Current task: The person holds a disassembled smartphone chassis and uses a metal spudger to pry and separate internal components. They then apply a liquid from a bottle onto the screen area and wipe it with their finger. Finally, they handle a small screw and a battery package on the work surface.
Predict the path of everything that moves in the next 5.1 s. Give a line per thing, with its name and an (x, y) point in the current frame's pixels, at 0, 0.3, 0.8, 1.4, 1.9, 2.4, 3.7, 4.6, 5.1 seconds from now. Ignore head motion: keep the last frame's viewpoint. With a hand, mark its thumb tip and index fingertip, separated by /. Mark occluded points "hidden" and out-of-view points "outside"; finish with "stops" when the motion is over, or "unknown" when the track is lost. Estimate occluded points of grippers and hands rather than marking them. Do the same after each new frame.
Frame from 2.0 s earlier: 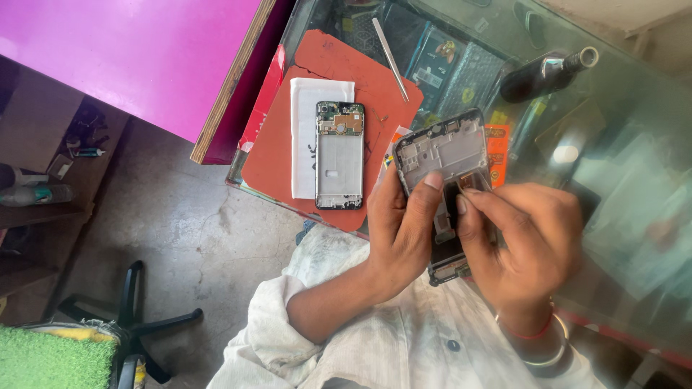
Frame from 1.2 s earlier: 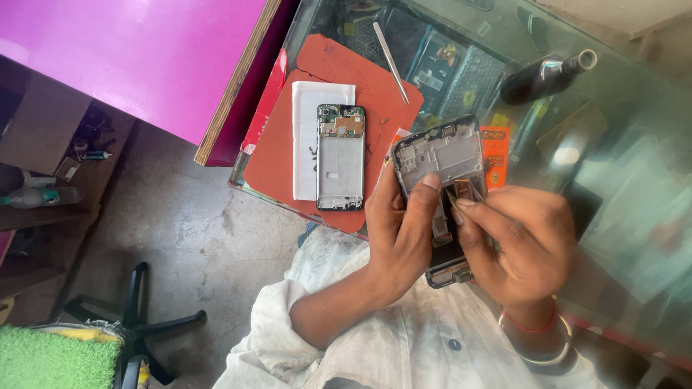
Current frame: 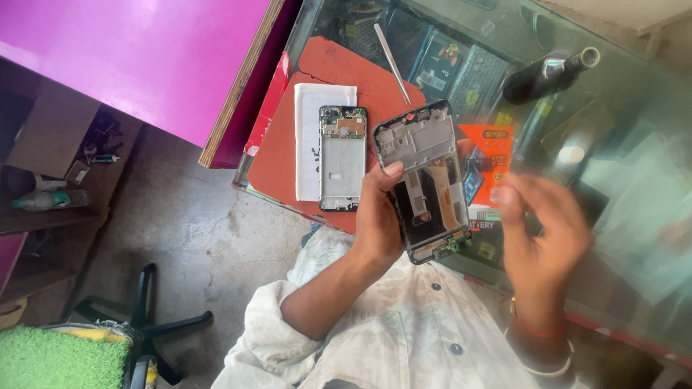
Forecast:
grey and black phone chassis frame: (423, 182) (436, 189) (393, 181) (347, 147) (381, 159) (388, 167) (411, 197) (402, 178) (353, 151)
orange flex cable with green circuit board: (448, 207) (433, 200) (412, 188) (376, 174) (410, 187) (421, 182) (446, 205) (457, 210) (542, 233)
translucent adhesive strip: (439, 182) (452, 191) (406, 221) (484, 272) (425, 251) stops
left hand: (397, 168)/(436, 140) (418, 176)/(456, 148) (339, 135)/(415, 133) (271, 109)/(360, 90) (315, 116)/(403, 107) (319, 188)/(390, 112) (347, 238)/(412, 146) (350, 210)/(404, 116) (287, 176)/(353, 106)
right hand: (504, 190)/(511, 180) (445, 197)/(463, 176) (414, 241)/(421, 230) (563, 255)/(566, 243) (471, 230)/(481, 213) (455, 224)/(455, 207) (464, 237)/(469, 215) (506, 256)/(504, 239) (587, 275)/(574, 261)

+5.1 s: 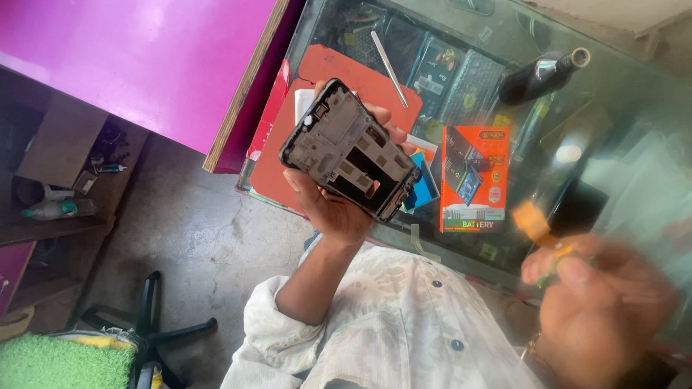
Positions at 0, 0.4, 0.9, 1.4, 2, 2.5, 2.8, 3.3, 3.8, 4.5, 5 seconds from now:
grey and black phone chassis frame: (350, 152) (351, 157) (377, 161) (392, 166) (391, 177) (394, 178) (396, 180) (396, 177) (408, 187) (442, 186) (464, 238)
orange flex cable with green circuit board: (538, 232) (544, 167) (520, 196) hidden hidden hidden hidden hidden hidden hidden hidden
small thin metal blade: hidden hidden hidden (461, 227) (443, 230) (480, 225) (481, 225) (468, 230) (492, 209) hidden hidden
left hand: (287, 176)/(351, 109) (284, 171)/(353, 114) (301, 142)/(390, 116) (320, 149)/(416, 137) (321, 162)/(406, 142) (325, 161)/(413, 149) (331, 160)/(413, 140) (333, 155)/(411, 136) (392, 153)/(406, 149) (427, 145)/(439, 109) (424, 194)/(480, 166)
right hand: (582, 274)/(570, 260) (550, 195)/(553, 195) (525, 203)/(542, 204) (445, 250)/(472, 232) (439, 237)/(453, 227) (476, 230)/(491, 226) (478, 230)/(492, 228) (473, 235)/(486, 230) (487, 221)/(488, 212) (475, 250)/(484, 237) (520, 130)/(585, 102)

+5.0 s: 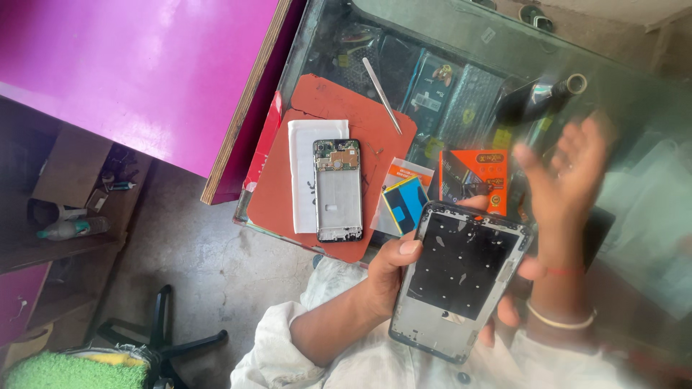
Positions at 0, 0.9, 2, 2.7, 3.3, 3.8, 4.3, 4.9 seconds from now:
grey and black phone chassis frame: (458, 281) (452, 247) (453, 251) (426, 232) (401, 234) (407, 260) (390, 268) (396, 272)
dark bottle with yellow label: (535, 100) (543, 130) (535, 149) (533, 114) (538, 118) stops
small thin metal blade: hidden hidden hidden hidden (472, 215) (486, 210) (489, 199) (497, 205)
left hand: (417, 238)/(474, 205) (417, 187)/(469, 177) (422, 188)/(480, 192) (384, 178)/(446, 174) (361, 181)/(405, 150) (345, 210)/(406, 173) (327, 223)/(381, 181) (331, 223)/(386, 188)
right hand: (521, 153)/(587, 124) (543, 152)/(533, 132) (553, 162)/(530, 146) (523, 125)/(570, 87) (475, 224)/(491, 215) (489, 216)/(496, 213) (493, 202)/(499, 200) (498, 218)/(503, 193)

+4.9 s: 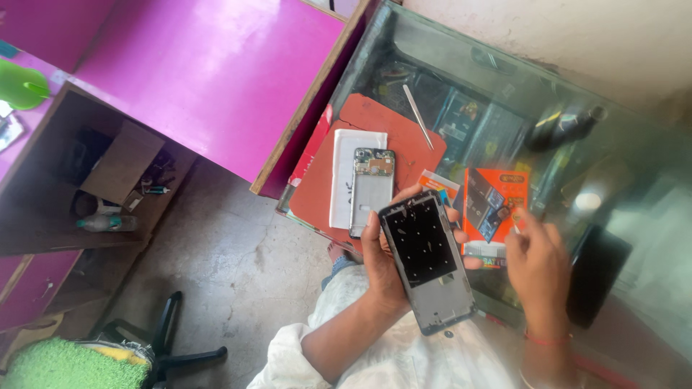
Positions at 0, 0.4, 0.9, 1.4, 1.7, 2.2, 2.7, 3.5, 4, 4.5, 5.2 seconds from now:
grey and black phone chassis frame: (426, 261) (441, 273) (454, 262) (463, 264) (456, 259) (461, 255) (460, 252) (461, 253) (460, 253) (460, 254) (462, 258)
small thin metal blade: (514, 221) (517, 230) (525, 244) (459, 249) (443, 239) (453, 229) (450, 229) (445, 233) (449, 230) stops
left hand: (370, 212)/(421, 186) (388, 221)/(427, 203) (399, 207)/(457, 186) (411, 242)/(462, 212) (415, 238)/(469, 214) (415, 228)/(473, 210) (417, 229)/(473, 210) (419, 228)/(473, 215) (419, 229)/(475, 213) stops
right hand: (515, 234)/(519, 212) (529, 239)/(531, 233) (535, 252)/(536, 241) (475, 260)/(482, 248) (449, 252)/(455, 238) (455, 245)/(466, 233) (452, 245)/(462, 233) (444, 247)/(458, 240) (447, 241)/(462, 234) (445, 239)/(460, 233) (446, 247)/(459, 242)

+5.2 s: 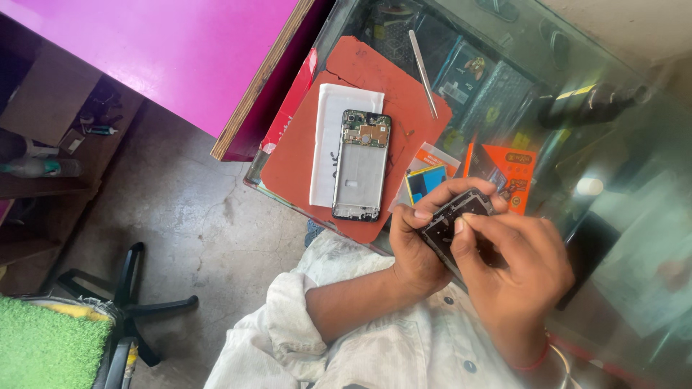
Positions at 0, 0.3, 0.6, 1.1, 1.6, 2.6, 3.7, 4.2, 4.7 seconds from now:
grey and black phone chassis frame: (466, 238) (467, 238) (468, 240) (463, 238) (464, 240) (466, 241) (472, 261) (468, 256) (469, 255)
small thin metal blade: (460, 214) (448, 222) (448, 225) (449, 222) (457, 217) (462, 217) (500, 213) (468, 209) (464, 211)
left hand: (421, 210)/(482, 195) (420, 210)/(485, 195) (421, 211)/(486, 196) (416, 210)/(485, 197) (417, 209)/(484, 198) (418, 210)/(487, 197) (420, 204)/(491, 169) (421, 204)/(482, 186) (423, 205)/(485, 189)
right hand: (453, 228)/(468, 224) (447, 235)/(461, 230) (446, 241)/(459, 233) (449, 237)/(462, 231) (450, 233)/(466, 227) (460, 228)/(474, 226) (504, 240)/(517, 228) (469, 227)/(479, 213) (463, 230)/(475, 217)

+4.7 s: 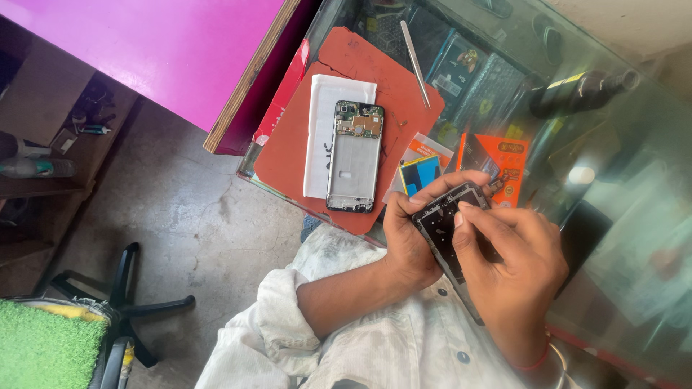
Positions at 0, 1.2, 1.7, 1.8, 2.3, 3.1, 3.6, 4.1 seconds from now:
grey and black phone chassis frame: (464, 246) (463, 233) (460, 232) (460, 232) (462, 231) (475, 263) (475, 262) (476, 269)
small thin metal blade: (458, 202) (445, 213) (450, 205) (450, 205) (452, 207) (517, 202) (520, 212) (527, 204)
left hand: (417, 197)/(479, 179) (418, 197)/(484, 181) (418, 196)/(481, 185) (416, 196)/(480, 183) (417, 196)/(482, 183) (418, 225)/(520, 219) (417, 223)/(518, 210) (418, 243)/(517, 236)
right hand: (458, 221)/(469, 208) (445, 233)/(453, 221) (451, 220)/(458, 210) (451, 222)/(458, 212) (451, 224)/(461, 214) (519, 224)/(525, 217) (525, 224)/(528, 221) (522, 225)/(547, 220)

